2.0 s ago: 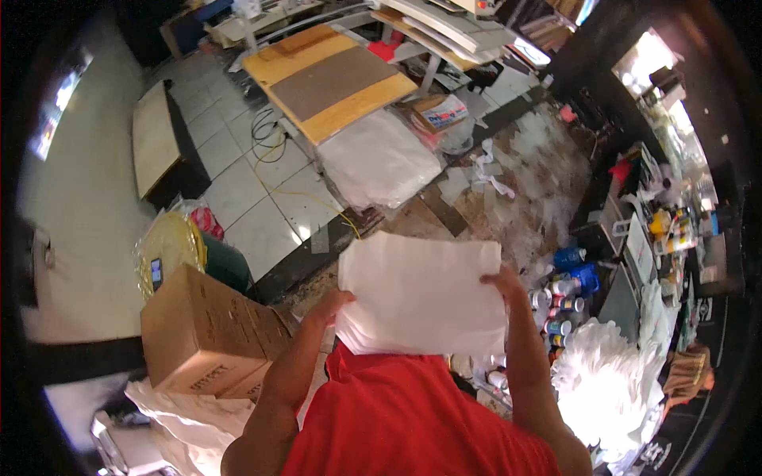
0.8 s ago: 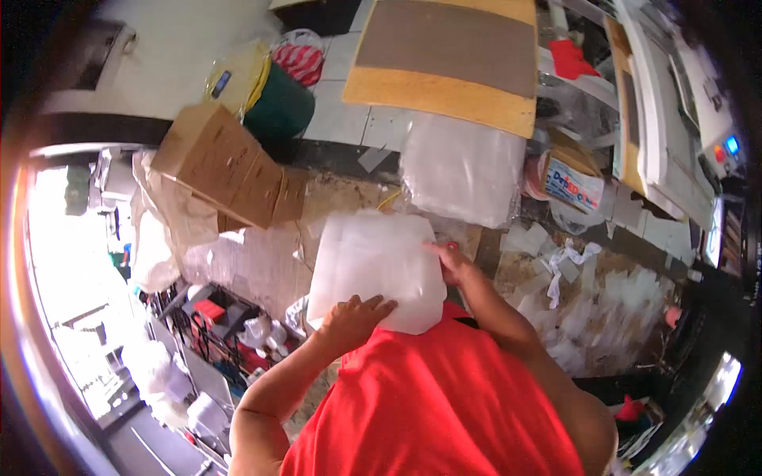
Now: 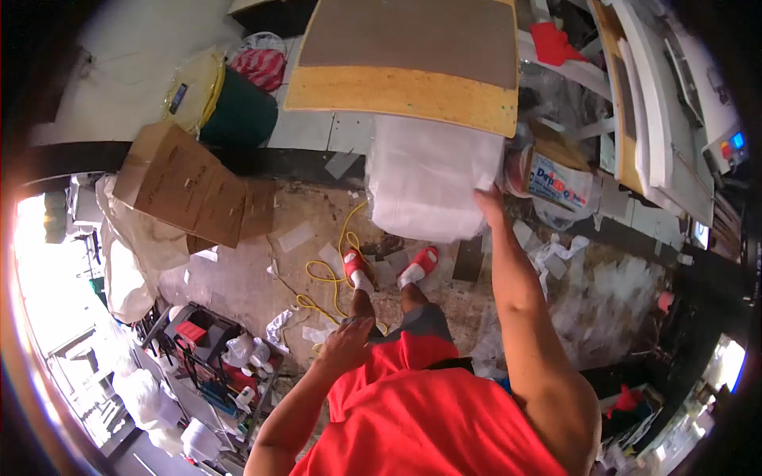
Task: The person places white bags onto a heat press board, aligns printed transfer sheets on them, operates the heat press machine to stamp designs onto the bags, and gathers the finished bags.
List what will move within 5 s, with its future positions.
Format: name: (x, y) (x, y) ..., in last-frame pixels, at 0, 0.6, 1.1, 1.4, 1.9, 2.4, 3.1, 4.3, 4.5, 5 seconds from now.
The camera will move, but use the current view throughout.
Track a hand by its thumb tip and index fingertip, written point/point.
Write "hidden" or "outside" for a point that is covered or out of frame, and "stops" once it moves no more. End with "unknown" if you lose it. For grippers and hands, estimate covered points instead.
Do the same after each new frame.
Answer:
white tote bag: (431, 181) (432, 176) (444, 186) (504, 252) outside (419, 25) (412, 16) (410, 26) (414, 31) (408, 24)
left hand: (373, 343)/(373, 315) (358, 338)/(356, 321) (363, 299)/(358, 284) (431, 221)/(427, 214) unknown
right hand: (470, 184)/(477, 176) (481, 160)/(493, 159) (507, 172)/(506, 169) (583, 258)/(580, 241) unknown

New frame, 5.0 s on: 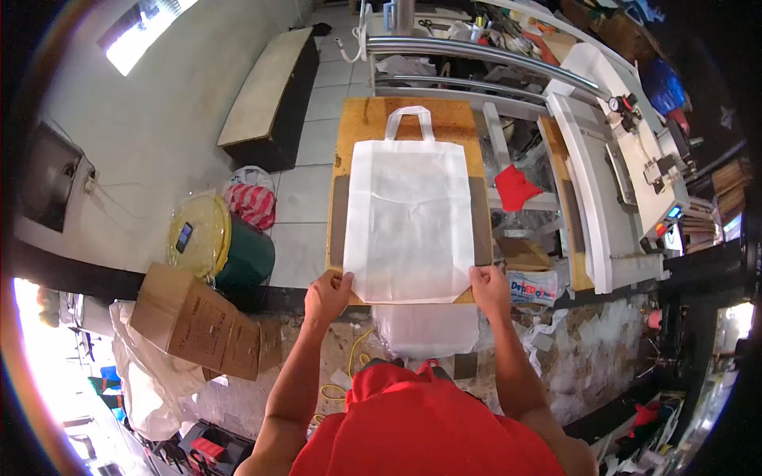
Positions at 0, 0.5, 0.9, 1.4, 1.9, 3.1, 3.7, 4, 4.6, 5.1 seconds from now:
DepEd logo transfer sheet: (532, 288) (532, 288) (532, 288) (532, 288) (532, 288) (526, 327) (418, 211) stops
left hand: (350, 274)/(340, 279) (348, 269)/(346, 273) (348, 268)/(345, 273) (348, 268)/(344, 273) (325, 279)/(320, 284) (502, 340)/(492, 321) (369, 213)/(361, 206) (354, 214)/(343, 204) (317, 365)/(309, 359) (384, 350)/(376, 348)
right hand: (473, 268)/(480, 272) (474, 261)/(479, 268) (474, 260)/(479, 268) (473, 260)/(479, 267) (517, 290)/(518, 290) (531, 312)/(528, 309) (469, 227)/(475, 213) (472, 232)/(477, 221) (482, 414)/(466, 417) (474, 426)/(455, 426)

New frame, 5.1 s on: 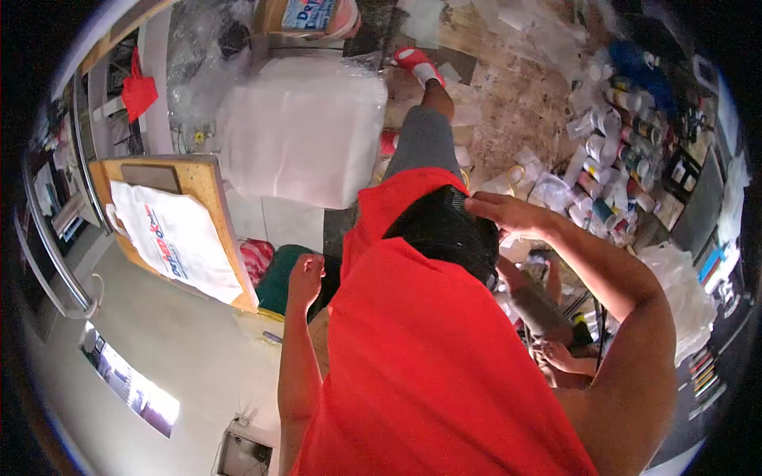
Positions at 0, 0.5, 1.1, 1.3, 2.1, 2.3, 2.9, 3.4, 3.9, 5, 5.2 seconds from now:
left hand: (320, 255)/(319, 259) (327, 257)/(326, 260) (325, 256)/(322, 258) (325, 256)/(324, 257) (328, 253)/(325, 257) (327, 254)/(326, 256) (327, 253)/(327, 256) (330, 251)/(329, 251) (350, 248)/(354, 244) (334, 235)/(343, 227) (343, 208)/(355, 213)
right hand: (466, 198)/(461, 211) (468, 196)/(461, 208) (458, 189)/(454, 200) (455, 188)/(452, 200) (454, 184)/(451, 196) (454, 184)/(451, 196) (451, 183)/(450, 196) (457, 182)/(453, 193) (467, 130)/(469, 145) (414, 103)/(427, 115) (386, 91)/(404, 101)

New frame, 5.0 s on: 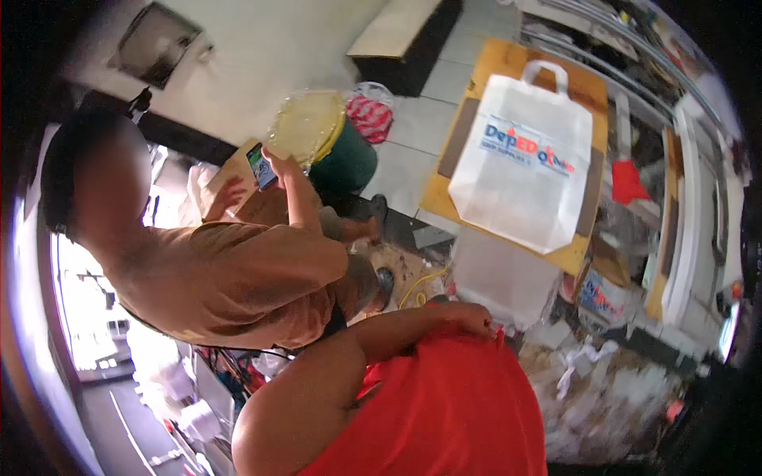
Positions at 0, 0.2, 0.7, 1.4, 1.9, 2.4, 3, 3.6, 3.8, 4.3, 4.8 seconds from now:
left hand: (493, 337)/(482, 329) (488, 324)/(473, 321) (480, 347)/(467, 350) (489, 360)/(477, 361) (481, 350)/(472, 351) (433, 216)/(431, 211) (476, 151)/(477, 140) (475, 156)/(481, 145) (475, 156)/(481, 145) (428, 163)/(426, 157) (402, 373)/(397, 371)
right hand: (529, 366)/(516, 368) (539, 351)/(527, 355) (569, 328)/(559, 335) (587, 334)/(577, 342) (593, 364)/(583, 370) (596, 261)/(600, 260) (570, 189)/(578, 180) (571, 188)/(578, 181) (571, 188)/(578, 181) (567, 193)/(577, 181) (577, 190)/(585, 176)

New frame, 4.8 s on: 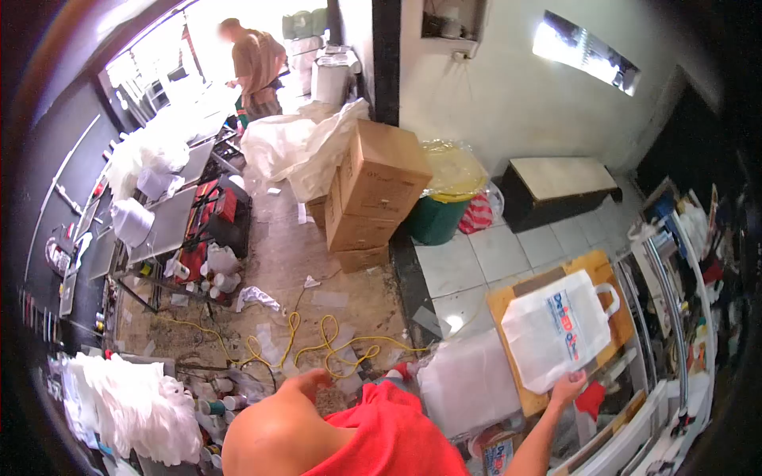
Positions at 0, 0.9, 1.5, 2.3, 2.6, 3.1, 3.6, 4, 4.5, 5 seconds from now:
sliding heat press head: (649, 440) outside (626, 442) (592, 335) (596, 318) (588, 328) stops
left hand: (330, 378)/(326, 373) (358, 385)/(360, 381) (329, 378)/(327, 380) (313, 426)/(313, 427) (300, 446)/(299, 448) (286, 395)/(286, 397) (293, 447)/(294, 446) outside outside outside
right hand: (570, 371)/(580, 368) outside (607, 461)/(599, 471) (581, 338)/(582, 349) (563, 353)/(583, 349) outside outside outside outside outside

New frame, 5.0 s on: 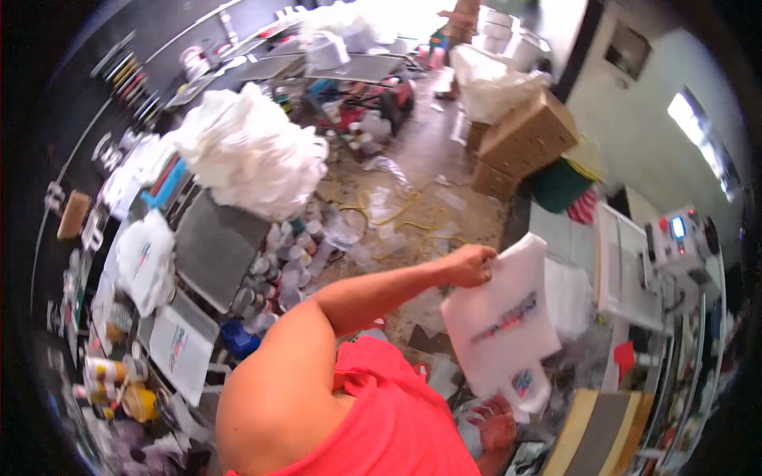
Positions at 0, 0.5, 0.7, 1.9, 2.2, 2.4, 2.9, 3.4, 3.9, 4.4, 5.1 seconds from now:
white tote bag with DepEd print: (502, 321) (325, 170) (316, 149) (260, 51) (227, 71) (208, 118) (205, 130) (203, 124) (209, 124) (204, 123) (201, 118)
left hand: (486, 273)/(496, 262) (339, 134)/(345, 129) (311, 118)/(321, 111) (228, 4)/outside (163, 39)/(164, 23) (191, 98)/(190, 83) (164, 161)/(159, 157) (182, 145)/(176, 138) (181, 142)/(184, 142) (187, 150)/(191, 163) (188, 138)/(193, 135)
right hand: (512, 412)/(498, 393) (437, 297)/(438, 298) (383, 276)/(388, 280) (429, 274)/(431, 278) (399, 250)/(402, 254) (390, 256)/(392, 260) (393, 248)/(394, 253) (383, 259)/(389, 265) (395, 320)/(395, 326) (414, 420)/(412, 423) (418, 374)/(418, 380)

